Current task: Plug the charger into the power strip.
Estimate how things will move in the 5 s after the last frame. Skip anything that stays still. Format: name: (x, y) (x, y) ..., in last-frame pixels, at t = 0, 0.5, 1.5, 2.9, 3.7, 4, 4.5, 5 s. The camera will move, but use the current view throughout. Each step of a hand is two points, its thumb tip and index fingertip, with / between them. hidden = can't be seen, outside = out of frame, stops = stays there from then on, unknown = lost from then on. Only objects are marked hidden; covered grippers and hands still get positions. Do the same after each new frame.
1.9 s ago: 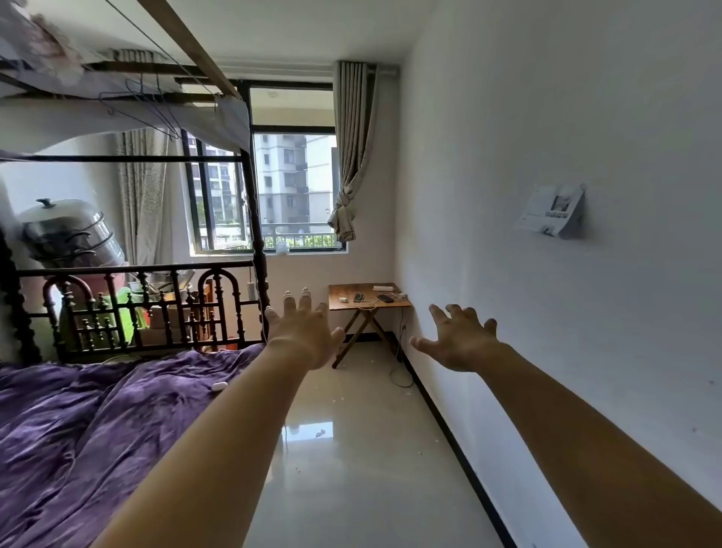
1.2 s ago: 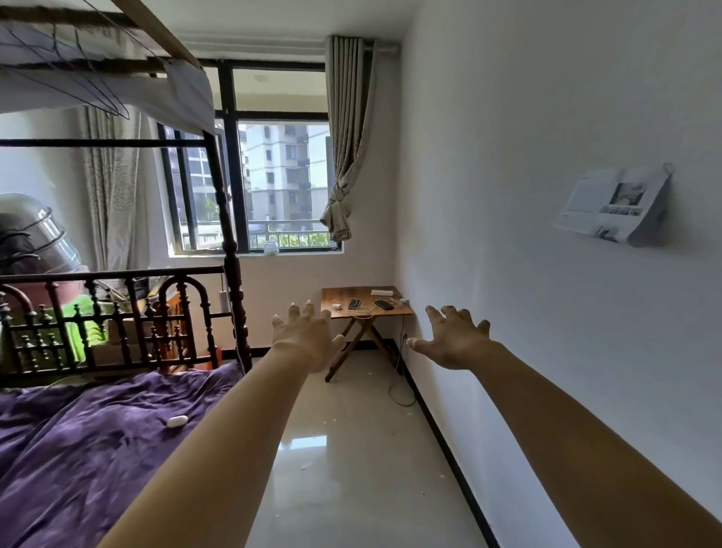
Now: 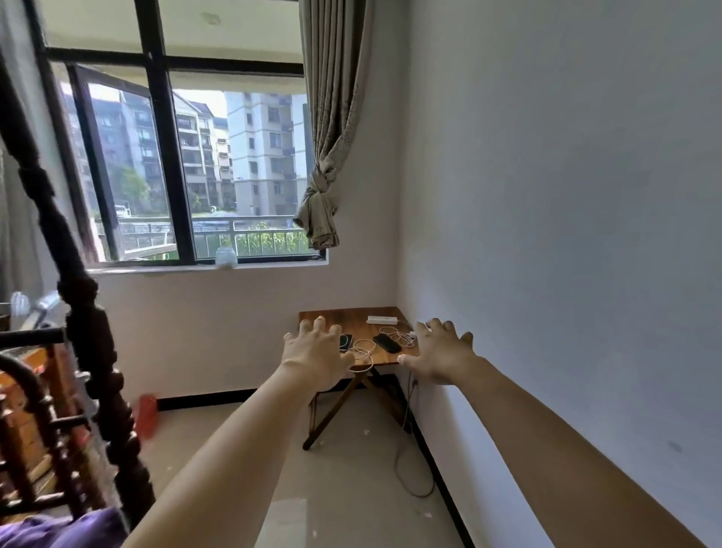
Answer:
white charger plug: hidden hidden hidden (403, 323) (393, 306) (390, 311) stops
left hand: (353, 349)/(338, 323) (351, 291)/(344, 278) (379, 283)/(375, 280) (390, 328)/(389, 330) (388, 326)/(391, 315) stops
right hand: (398, 353)/(414, 319) (379, 299)/(390, 284) (393, 288)/(399, 282) (400, 322)/(403, 320) (393, 301)/(394, 306) (388, 307)/(392, 311) (385, 307)/(389, 311) (383, 308)/(386, 313)

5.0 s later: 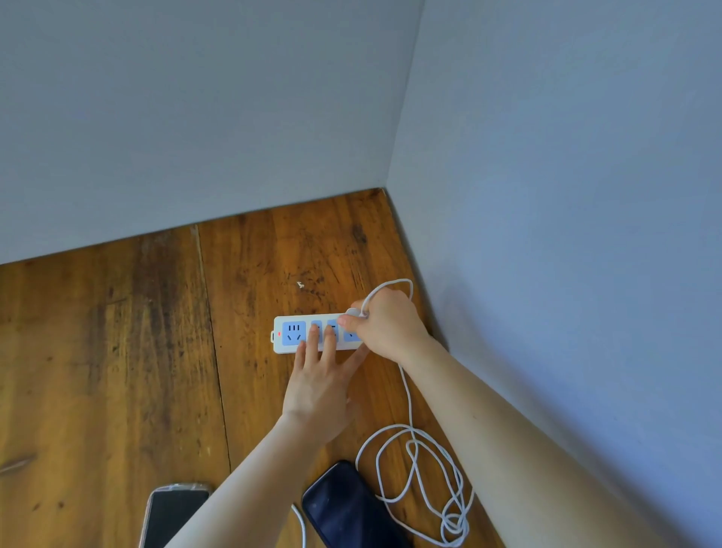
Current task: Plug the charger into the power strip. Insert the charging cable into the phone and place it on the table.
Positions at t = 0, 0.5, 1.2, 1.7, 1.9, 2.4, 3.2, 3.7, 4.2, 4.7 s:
white charging cable: (417, 472) (406, 469) (423, 490) (425, 491) (424, 484) (424, 490) outside outside outside outside
phone in black case: (350, 511) (350, 511) (350, 511) (350, 511) (362, 519) (356, 509) outside outside outside outside
left hand: (357, 390)/(365, 333) (357, 390)/(364, 337) (353, 404)/(346, 351) (379, 545)/(357, 478) outside/(329, 501) (393, 543)/(301, 505) outside outside outside outside
right hand: (339, 309)/(353, 306) (334, 314)/(354, 311) (374, 346)/(384, 318) (490, 507)/(481, 492) (481, 509)/(484, 506) (487, 509)/(478, 511) outside outside outside outside

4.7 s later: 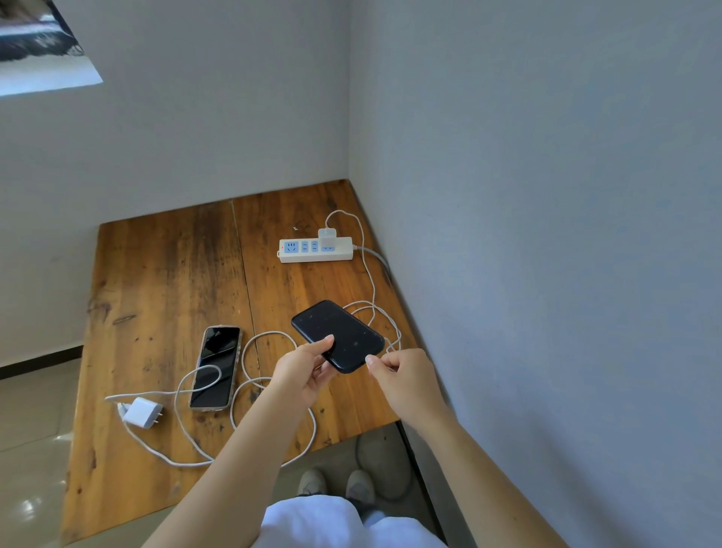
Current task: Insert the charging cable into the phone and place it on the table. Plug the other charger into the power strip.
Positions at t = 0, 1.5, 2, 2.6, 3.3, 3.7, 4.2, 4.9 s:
white charging cable: (372, 316) (376, 319) (377, 319) (377, 319) (375, 323) (371, 334) (372, 334) (373, 324)
phone in black case: (338, 336) (338, 325) (337, 326) (337, 326) (331, 331) (332, 359) (334, 360) (338, 357)
left hand: (337, 341)/(329, 344) (323, 330)/(323, 328) (322, 332)/(322, 330) (322, 332)/(321, 329) (317, 334)/(313, 330) (322, 354)/(313, 355) (325, 364)/(321, 366) (133, 458)/(110, 441)
right hand: (368, 352)/(378, 384) (367, 362)/(379, 393) (365, 366)/(375, 395) (366, 366)/(375, 396) (359, 381)/(370, 400) (374, 404)/(372, 404) (360, 401)/(361, 401) (138, 417)/(144, 414)

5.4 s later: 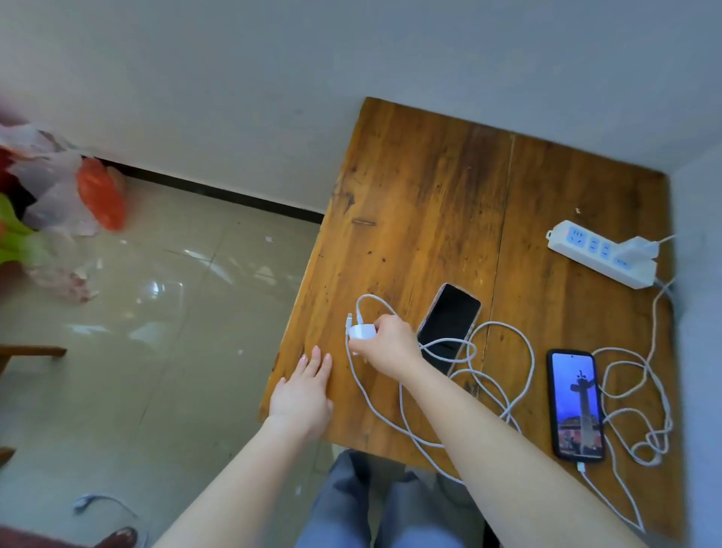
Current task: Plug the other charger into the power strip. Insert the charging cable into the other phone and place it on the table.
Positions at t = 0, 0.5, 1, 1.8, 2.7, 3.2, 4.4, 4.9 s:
white charger plug: (362, 332) (535, 287) (660, 217) (601, 222) (592, 218) (578, 227) (590, 229) (590, 229)
white charging cable: (479, 384) (501, 396) (542, 364) (536, 364) (542, 362) (543, 362) (492, 386) (485, 396)
left hand: (328, 392)/(327, 348) (490, 316)/(490, 261) (628, 241)/(629, 234) (563, 269)/(577, 235) (559, 268)/(576, 234) (556, 269)/(574, 235) (335, 361)/(329, 335) (307, 390)/(324, 343)
right hand: (352, 341)/(371, 335) (545, 273)/(527, 292) (668, 200)/(649, 217) (601, 222)/(599, 212) (595, 217)/(587, 200) (582, 226)/(574, 213) (374, 353)/(376, 342) (358, 359)/(359, 355)

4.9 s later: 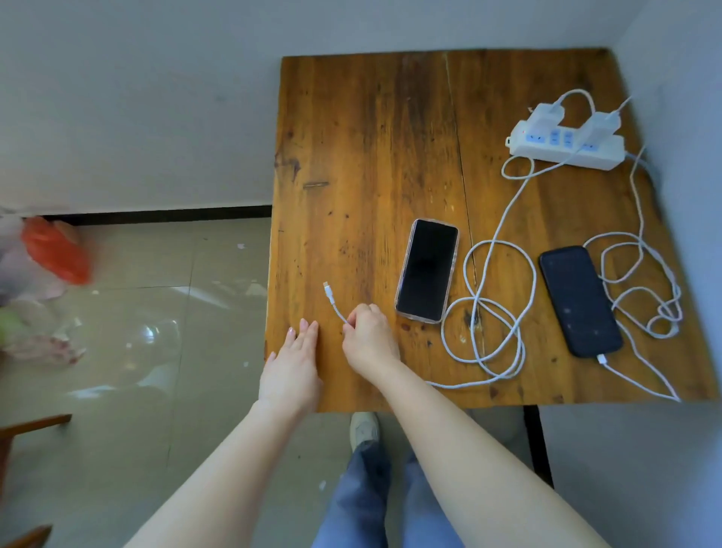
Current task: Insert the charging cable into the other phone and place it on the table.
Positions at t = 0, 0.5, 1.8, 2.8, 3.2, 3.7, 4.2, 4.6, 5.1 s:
white charging cable: (485, 316) (502, 298) (572, 300) (566, 284) (575, 289) (569, 291) (565, 290) (562, 289) (557, 289)
phone in clear case: (428, 270) (428, 270) (456, 292) (462, 295) (469, 284) (473, 283) stops
left hand: (305, 366)/(309, 315) (422, 301)/(390, 263) (484, 313)/(467, 322) (495, 320)/(471, 326) (497, 315)/(474, 315) (485, 318)/(477, 308) (488, 320)/(481, 307) stops
right hand: (348, 320)/(349, 317) (476, 298)/(451, 303) (548, 339)/(552, 375) (531, 335)/(524, 351) (535, 339)/(536, 370) (537, 355)/(528, 378) (534, 356)/(522, 374) (536, 356)/(522, 369) (536, 357)/(519, 362)

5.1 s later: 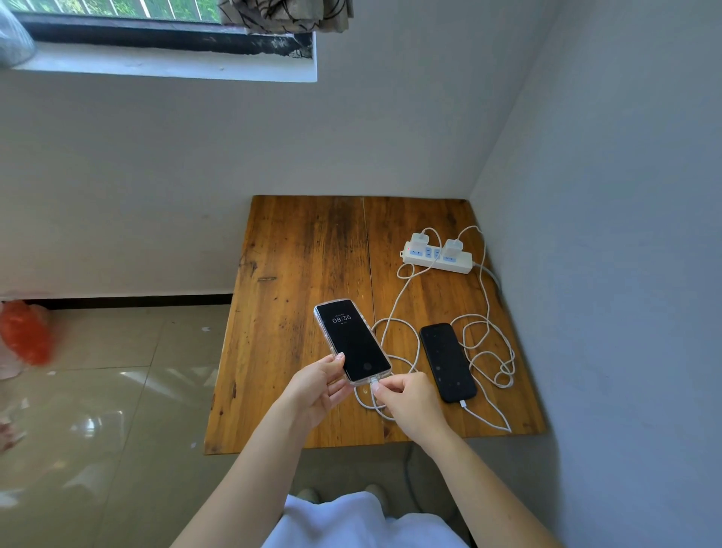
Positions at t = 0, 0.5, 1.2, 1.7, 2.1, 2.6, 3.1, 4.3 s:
phone in clear case: (352, 341) (351, 341) (349, 342) (349, 343) (345, 338) (342, 335) (341, 332) (328, 335)
left hand: (349, 359)/(349, 353) (346, 359)/(349, 354) (345, 360)/(349, 355) (344, 361)/(348, 357) (341, 357)/(345, 352) (338, 352)/(340, 347) (337, 349)/(339, 344) (322, 347)/(312, 351)
right hand: (374, 380)/(368, 386) (370, 383)/(365, 391) (368, 384)/(365, 392) (368, 385)/(365, 392) (369, 379)/(374, 413) (365, 373)/(371, 404) (363, 369)/(371, 401) (367, 393)/(369, 392)

